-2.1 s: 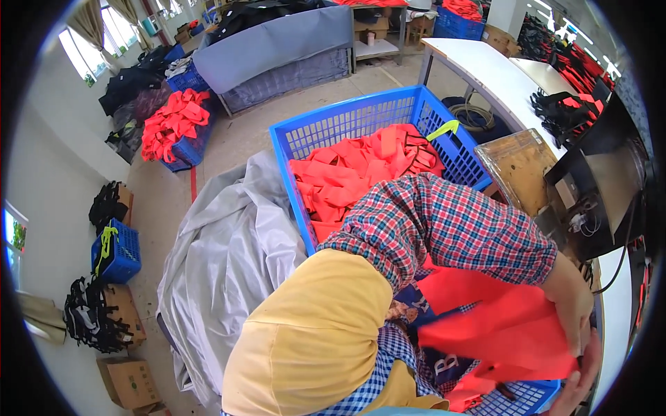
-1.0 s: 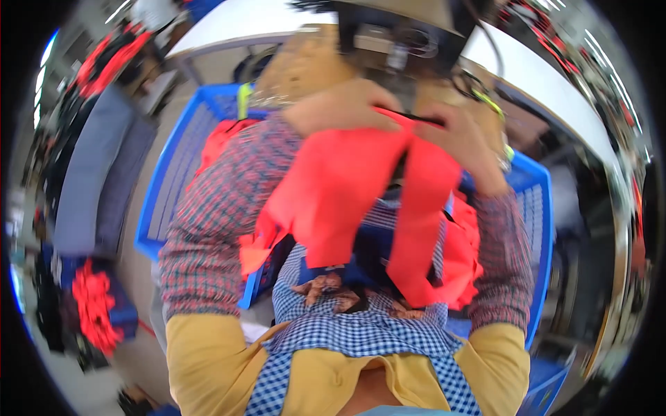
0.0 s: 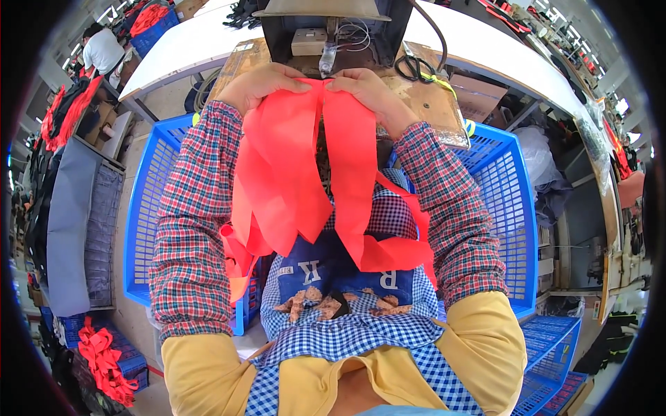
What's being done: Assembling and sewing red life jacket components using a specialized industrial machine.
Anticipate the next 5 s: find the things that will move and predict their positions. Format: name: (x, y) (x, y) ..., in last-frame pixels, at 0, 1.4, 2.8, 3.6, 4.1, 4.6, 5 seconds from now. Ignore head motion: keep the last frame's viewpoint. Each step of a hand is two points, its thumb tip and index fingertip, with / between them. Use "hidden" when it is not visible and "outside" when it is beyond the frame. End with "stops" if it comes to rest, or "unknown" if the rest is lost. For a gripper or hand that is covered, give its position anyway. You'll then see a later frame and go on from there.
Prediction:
bunch of red fabric straps with black trim: (283, 158) (445, 188) (285, 170) (286, 153) (263, 152) (445, 271) (346, 243)
left hand: (306, 88)/(306, 84) (496, 87)/(499, 63) (307, 100)/(310, 103) (306, 70)/(312, 70) (274, 66)/(285, 67) (539, 225)/(501, 180) (406, 203)/(391, 180)
right hand: (328, 85)/(327, 87) (512, 103)/(496, 84) (336, 106)/(332, 110) (338, 76)/(330, 75) (383, 75)/(372, 72) (597, 204)/(589, 154) (428, 187)/(428, 156)

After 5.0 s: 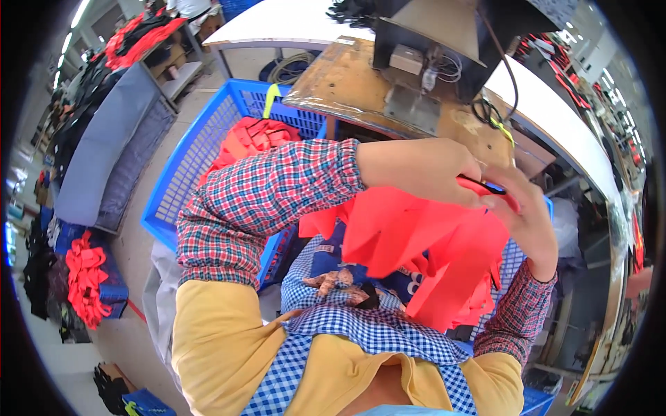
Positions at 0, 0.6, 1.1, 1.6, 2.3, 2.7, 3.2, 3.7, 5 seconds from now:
bunch of red fabric straps with black trim: (411, 229) (362, 163) (361, 146) (360, 143) (324, 128) (370, 182) (387, 234) (467, 314) (427, 264)
red fabric strap loop: (458, 276) (439, 220) (438, 200) (439, 198) (497, 209) hidden hidden hidden hidden
left hand: (475, 205)/(463, 188) (401, 125)/(403, 122) (398, 98)/(400, 97) (398, 94)/(401, 92) (330, 55)/(336, 53) (400, 158)/(408, 146) (410, 221)/(424, 203) (537, 300)/(531, 284) unknown
right hand: (488, 202)/(492, 180) (428, 137)/(428, 130) (421, 110)/(418, 110) (424, 104)/(419, 104) (555, 132)/(558, 131) (533, 338)/(467, 358) (456, 276)/(482, 239) (576, 285)/(572, 264) (493, 259)/(508, 254)

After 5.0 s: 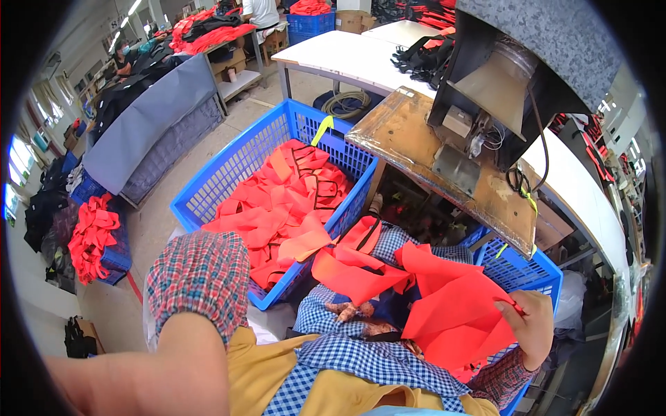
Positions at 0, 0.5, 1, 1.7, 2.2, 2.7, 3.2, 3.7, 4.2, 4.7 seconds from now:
bunch of red fabric straps with black trim: (447, 307) (452, 303) (447, 303) (454, 285) (435, 287) (440, 307) (445, 320) (428, 283) (457, 276) (425, 236)
right hand: (504, 310)/(517, 308) (494, 305)/(507, 300) (497, 307)/(510, 305) (604, 314)/(601, 311) (572, 317)/(569, 314) (519, 344)/(519, 338) (451, 283)/(459, 280) (451, 273)/(458, 267) (494, 253)/(492, 239) (470, 217)/(470, 208)

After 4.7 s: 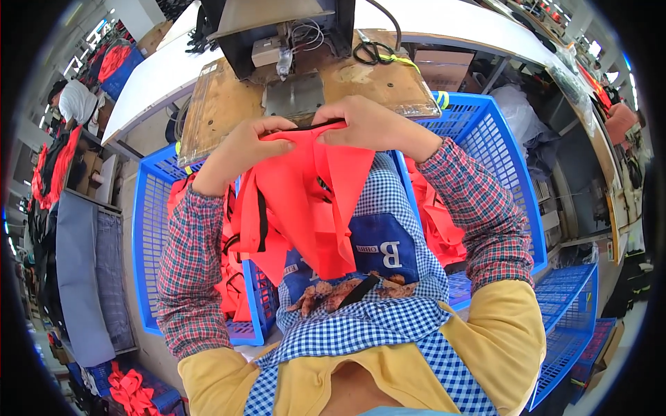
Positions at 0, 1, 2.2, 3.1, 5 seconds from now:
bunch of red fabric straps with black trim: (297, 198) (280, 156) (276, 152) (254, 144) (295, 245)
left hand: (289, 145)/(290, 135) (264, 97)/(260, 99) (262, 88)/(261, 91) (222, 90)/(230, 83) (297, 279)/(274, 264)
right hand: (324, 139)/(319, 129) (296, 94)/(292, 90) (296, 82)/(291, 83) (325, 75)/(319, 76) (315, 232)/(318, 222)

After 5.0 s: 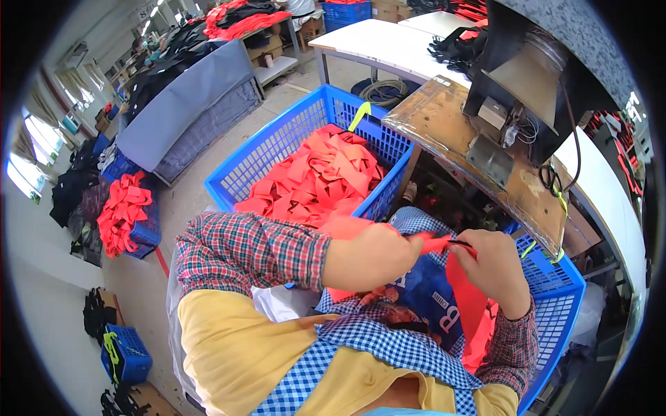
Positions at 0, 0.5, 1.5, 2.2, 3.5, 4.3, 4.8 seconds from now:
bunch of red fabric straps with black trim: (432, 248) (433, 273) (431, 214) (439, 182) (449, 171) (481, 243) (452, 226)
red fabric strap loop: (470, 296) (491, 300) (492, 256) (488, 236) (550, 302) hidden hidden
left hand: (405, 269)/(404, 245) (479, 259)/(475, 248) (480, 200)/(483, 190) (484, 152)/(482, 147) (478, 145)/(475, 141) (515, 232)/(508, 220) (489, 204)/(486, 194)
right hand: (456, 251)/(460, 248) (492, 254)/(496, 246) (499, 204)/(501, 197) (498, 161)/(494, 160) (604, 205)/(609, 198) (547, 248)/(561, 221) (505, 215)/(509, 203)

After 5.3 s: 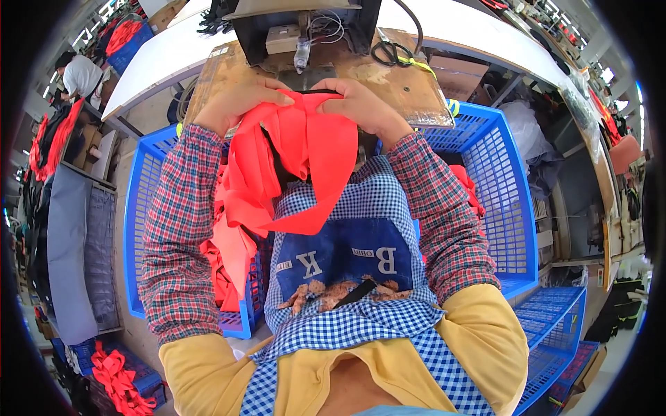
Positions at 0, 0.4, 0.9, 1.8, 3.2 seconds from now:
bunch of red fabric straps with black trim: (276, 161) (272, 148) (275, 142) (279, 141) (330, 232)
left hand: (289, 99)/(291, 96) (285, 85)/(285, 81) (284, 80)/(289, 81) (286, 78)/(291, 74) (308, 212)/(318, 202)
right hand: (320, 111)/(309, 99) (313, 94)/(304, 83) (314, 90)/(306, 79) (314, 87)/(307, 75) (443, 96)/(441, 96)

